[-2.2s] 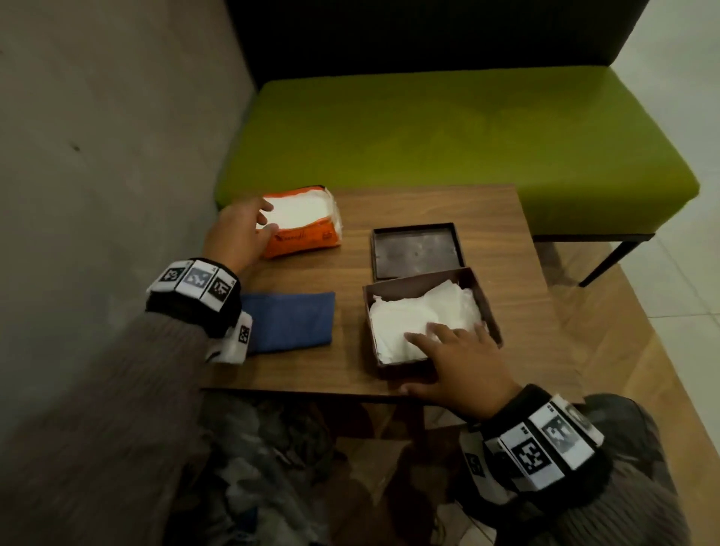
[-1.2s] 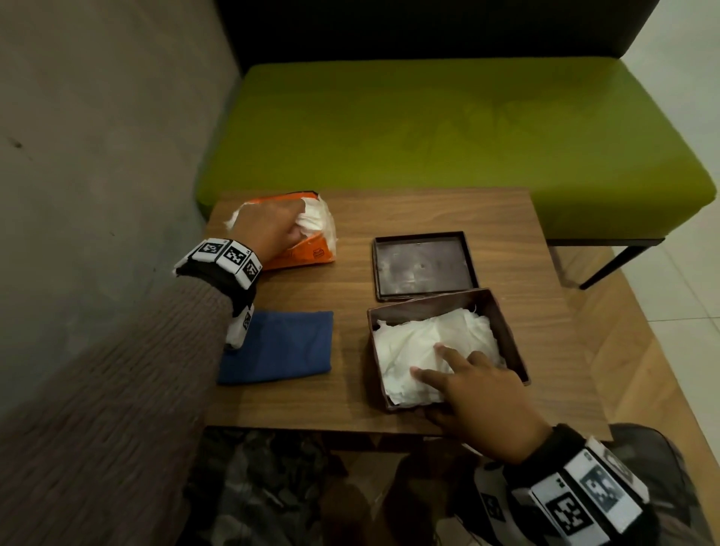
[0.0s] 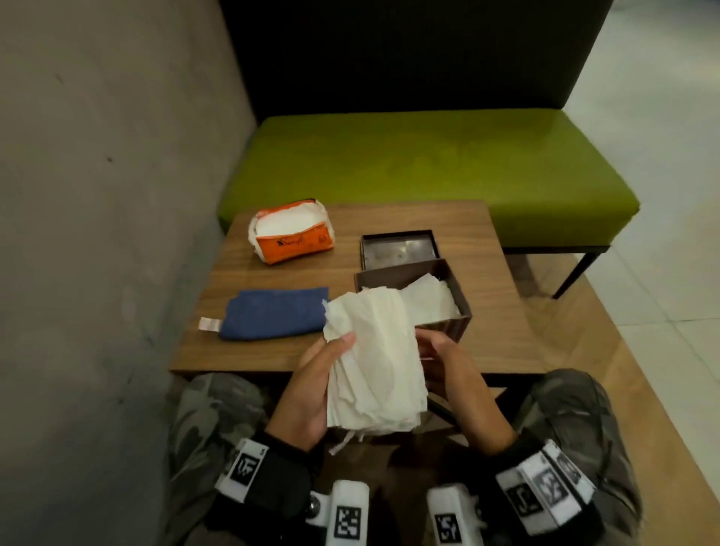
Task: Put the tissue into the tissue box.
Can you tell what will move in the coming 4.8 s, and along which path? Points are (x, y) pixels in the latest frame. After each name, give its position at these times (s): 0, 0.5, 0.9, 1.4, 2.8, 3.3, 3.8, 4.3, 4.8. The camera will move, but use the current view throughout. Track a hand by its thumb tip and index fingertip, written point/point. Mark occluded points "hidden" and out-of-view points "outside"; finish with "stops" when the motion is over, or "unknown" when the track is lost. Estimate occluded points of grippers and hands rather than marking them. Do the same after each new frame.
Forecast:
orange plastic tissue packet: (291, 232) (291, 232) (291, 232) (291, 232) (291, 232) (291, 232) (291, 232) (291, 232) (308, 240)
stack of white tissues: (375, 360) (387, 375) (374, 382) (395, 374) (403, 300) stops
left hand: (352, 330)/(364, 319) (384, 347)/(382, 323) (384, 373)/(376, 332) (357, 370)/(360, 341) (375, 283)/(364, 285) (297, 213)/(297, 211) (301, 240)/(302, 227) (301, 236)/(296, 230) (306, 231)/(329, 214)
right hand: (428, 327)/(399, 335) (400, 330)/(375, 333) (396, 362)/(423, 303) (428, 353)/(420, 334) (439, 293)/(456, 266) (370, 348)/(376, 310) (375, 349)/(390, 343) (375, 350)/(391, 345) (378, 342)/(376, 309)

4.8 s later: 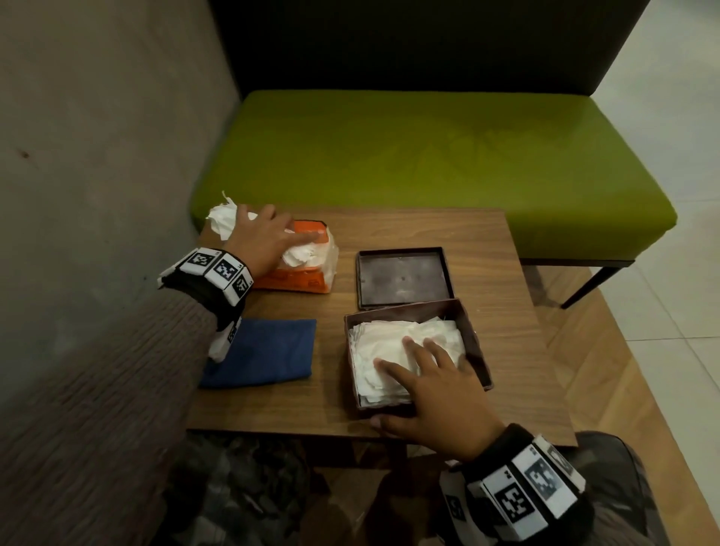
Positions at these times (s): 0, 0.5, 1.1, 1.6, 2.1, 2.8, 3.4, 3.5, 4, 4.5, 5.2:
stack of white tissues: (266, 234) (271, 264) (395, 457) (400, 464) (396, 442) (402, 403) (415, 354) (414, 357) stops
stack of white tissues: hidden hidden (284, 264) (284, 264) (284, 264) (284, 264) (284, 264) (284, 264) (284, 264) (295, 265) (299, 259)
left hand: (290, 250)/(318, 229) (258, 255)/(262, 235) (386, 399)/(387, 371) (422, 435)/(412, 381) (399, 455)/(383, 374) (348, 398)/(350, 364) (372, 341)/(361, 332) (377, 349)/(363, 338) (360, 332)/(360, 324) (291, 295)/(290, 255) (296, 260)/(313, 243)
right hand: (376, 426)/(373, 358) (363, 413)/(388, 321) (396, 412)/(382, 391) (400, 388)/(398, 362) (419, 414)/(420, 378) (443, 386)/(441, 369) (467, 335)/(472, 342) (461, 344)/(469, 335) (384, 384)/(391, 349) (380, 432)/(376, 359) (376, 430)/(374, 359)

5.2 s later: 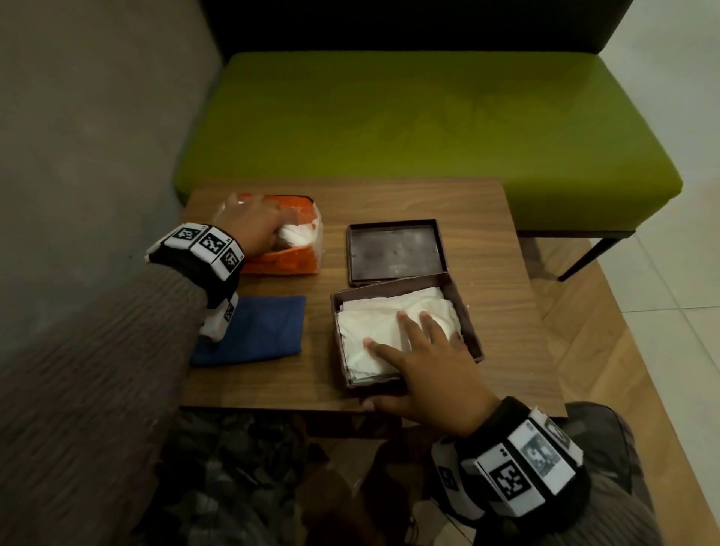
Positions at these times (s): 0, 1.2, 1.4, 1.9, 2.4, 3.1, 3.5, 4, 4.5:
stack of white tissues: (287, 234) (240, 216) (300, 312) (376, 422) (376, 440) (395, 381) (383, 406) (403, 317) (403, 324)
left hand: (283, 235)/(301, 217) (235, 232)/(242, 207) (278, 327)/(284, 294) (382, 432)/(371, 389) (336, 404)/(352, 383) (373, 426)/(365, 373) (344, 396)/(329, 354) (359, 316)/(351, 284) (373, 331)/(375, 320)
right hand: (366, 405)/(364, 335) (349, 407)/(376, 316) (365, 385)/(362, 337) (392, 410)/(392, 377) (394, 409)/(381, 367) (418, 379)/(421, 336) (416, 387)/(419, 336) (452, 308)/(465, 275) (385, 362)/(391, 321)

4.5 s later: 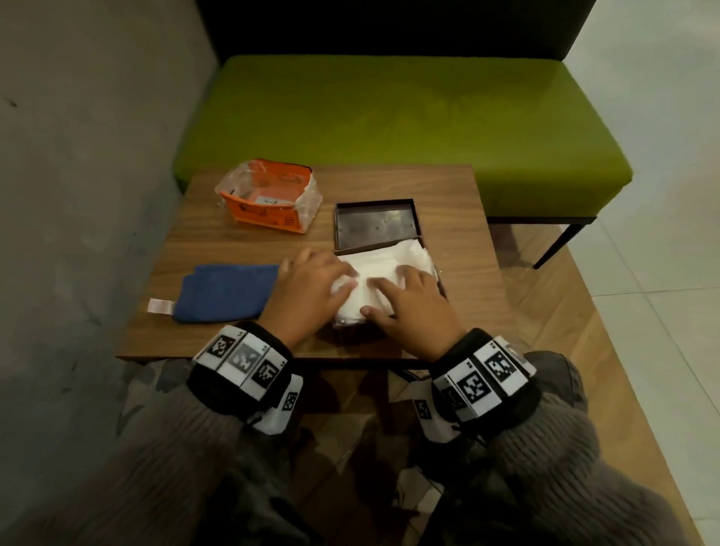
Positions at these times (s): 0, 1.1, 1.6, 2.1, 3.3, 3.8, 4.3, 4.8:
dark brown woven tissue box: (388, 293) (388, 293) (388, 293) (388, 293) (388, 293) (372, 291) (373, 252) (368, 278)
dark brown box lid: (376, 224) (363, 219) (321, 215) (379, 279) (377, 272) (372, 275) (375, 279) hidden
left hand: (355, 280)/(357, 273) (329, 252)/(331, 243) (271, 173)/(271, 173) (317, 246)/(322, 264) (366, 249)/(358, 217) (307, 251)/(299, 254) (322, 230)/(326, 235) (341, 305)/(327, 236)
right hand: (365, 306)/(371, 276) (337, 320)/(348, 288) (406, 218)/(419, 204) (424, 255)/(430, 258) (386, 254)/(399, 221) (421, 251)/(448, 253) (402, 253)/(419, 227) (383, 312)/(412, 246)

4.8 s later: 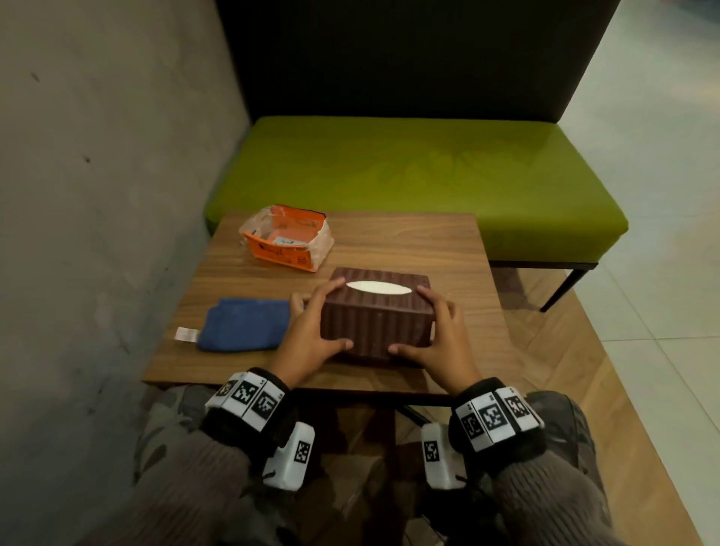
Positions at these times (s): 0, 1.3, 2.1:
dark brown woven tissue box: (378, 313) (375, 324) (386, 282)
white tissue sheet: (379, 287) (388, 306) (387, 263)
left hand: (353, 338)/(342, 275) (381, 298)/(376, 291) (355, 296)/(365, 282)
right hand: (391, 346)/(418, 285) (366, 337)/(413, 277) (417, 299)/(411, 286)

